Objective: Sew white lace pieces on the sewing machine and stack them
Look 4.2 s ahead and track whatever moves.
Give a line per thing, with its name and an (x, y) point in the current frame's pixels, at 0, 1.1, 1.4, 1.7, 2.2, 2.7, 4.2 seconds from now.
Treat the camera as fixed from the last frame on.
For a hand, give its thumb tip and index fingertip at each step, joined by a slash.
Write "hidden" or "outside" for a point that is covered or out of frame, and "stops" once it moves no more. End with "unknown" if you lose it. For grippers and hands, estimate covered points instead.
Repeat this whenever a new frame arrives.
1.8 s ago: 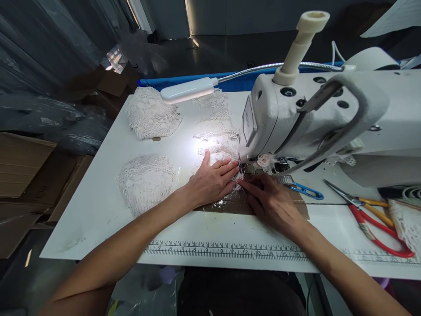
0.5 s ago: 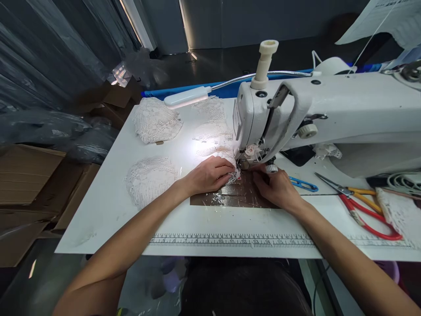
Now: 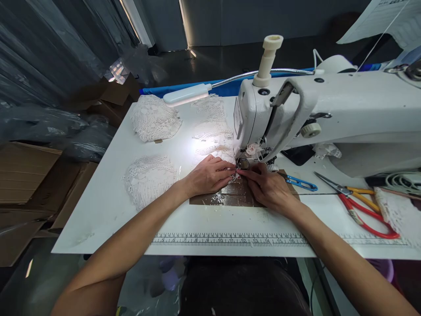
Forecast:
left hand: (232, 179)/(236, 175) (233, 180)/(235, 174) (235, 173)/(234, 174) (234, 169)/(231, 171) (234, 178)/(236, 175) stops

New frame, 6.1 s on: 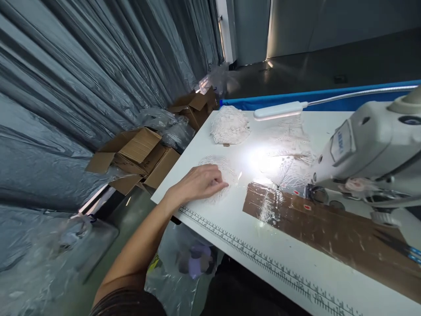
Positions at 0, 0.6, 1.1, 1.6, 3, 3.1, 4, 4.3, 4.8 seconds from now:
white lace piece: (216, 178) (240, 198) (284, 215) (297, 214) (323, 301) (297, 269) (276, 214) (275, 209) (277, 210)
left hand: (227, 186)/(218, 187) (248, 207)/(243, 208) (288, 212)/(288, 212) (308, 221)/(290, 219) (331, 271)/(352, 274) (308, 236)/(324, 223) (290, 210)/(299, 212) (296, 205)/(293, 206) (295, 204)/(298, 202)

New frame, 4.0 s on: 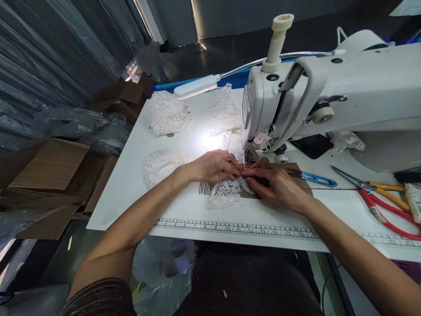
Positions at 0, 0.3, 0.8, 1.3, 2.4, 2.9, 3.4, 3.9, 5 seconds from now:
white lace piece: (225, 187) (223, 183) (222, 184) (224, 194) (225, 175) (231, 167) stops
left hand: (235, 179)/(241, 178) (237, 173)/(236, 175) (233, 173)/(235, 170) (228, 172)/(223, 176) (238, 151)/(239, 148) (237, 177)/(235, 180) (239, 182)/(243, 181) stops
right hand: (250, 180)/(241, 176) (256, 172)/(247, 169) (230, 183)/(234, 187) (227, 191)/(232, 195) (252, 188)/(236, 180) (266, 173)/(257, 176) (257, 192)/(242, 189) (256, 190)/(242, 191) (260, 183)/(244, 180)

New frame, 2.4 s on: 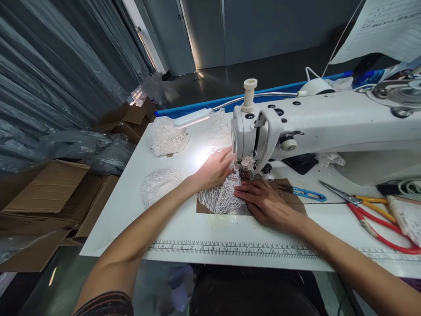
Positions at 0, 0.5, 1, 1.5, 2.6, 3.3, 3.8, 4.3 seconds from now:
white lace piece: (222, 193) (227, 185) stops
left hand: (233, 169)/(234, 166) (233, 195)/(232, 197) (235, 199)/(239, 199) (237, 199)/(241, 199) (237, 201)/(240, 201) (238, 201)/(238, 189) (238, 202)/(237, 190) (238, 197)/(239, 188)
right hand: (248, 205)/(232, 197) (261, 190)/(252, 193) (253, 209)/(239, 207) (252, 207)/(239, 208) (255, 200)/(240, 197) stops

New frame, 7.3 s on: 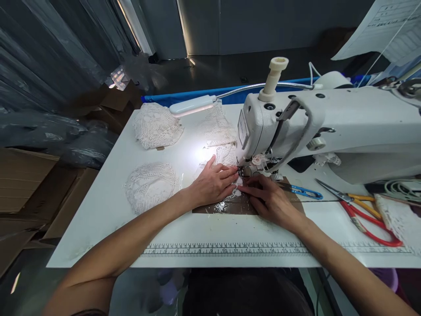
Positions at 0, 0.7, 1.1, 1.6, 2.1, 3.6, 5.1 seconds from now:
white lace piece: (226, 176) (225, 176) (222, 171) (227, 175) (223, 168) stops
left hand: (236, 188)/(240, 179) (237, 187)/(239, 181) (237, 179)/(236, 177) (233, 182)/(236, 178) (236, 174)/(236, 177) (239, 186)/(237, 186) (234, 187)/(237, 187)
right hand: (251, 196)/(238, 191) (251, 196)/(237, 188) (250, 188)/(239, 179) (261, 184)/(253, 175) (250, 196)/(239, 184) (253, 191)/(240, 183) (251, 196)/(238, 185)

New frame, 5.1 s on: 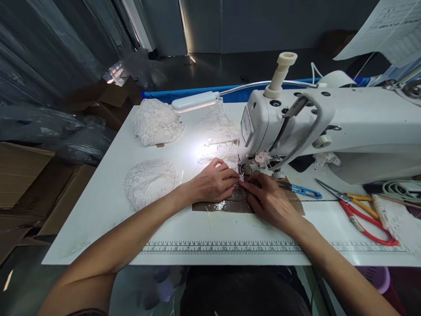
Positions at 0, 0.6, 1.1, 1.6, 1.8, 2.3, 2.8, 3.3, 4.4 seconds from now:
left hand: (235, 186)/(238, 185) (234, 185)/(238, 181) (233, 186)/(239, 174) (234, 186)/(238, 173) (233, 187)/(238, 171) (223, 178)/(226, 165) unknown
right hand: (251, 195)/(238, 184) (250, 191)/(240, 180) (249, 188)/(241, 180) (261, 172)/(261, 178) (263, 176)/(262, 182) (266, 196)/(265, 204) (268, 241)/(269, 253) (270, 229)/(271, 240) (269, 215)/(269, 226)

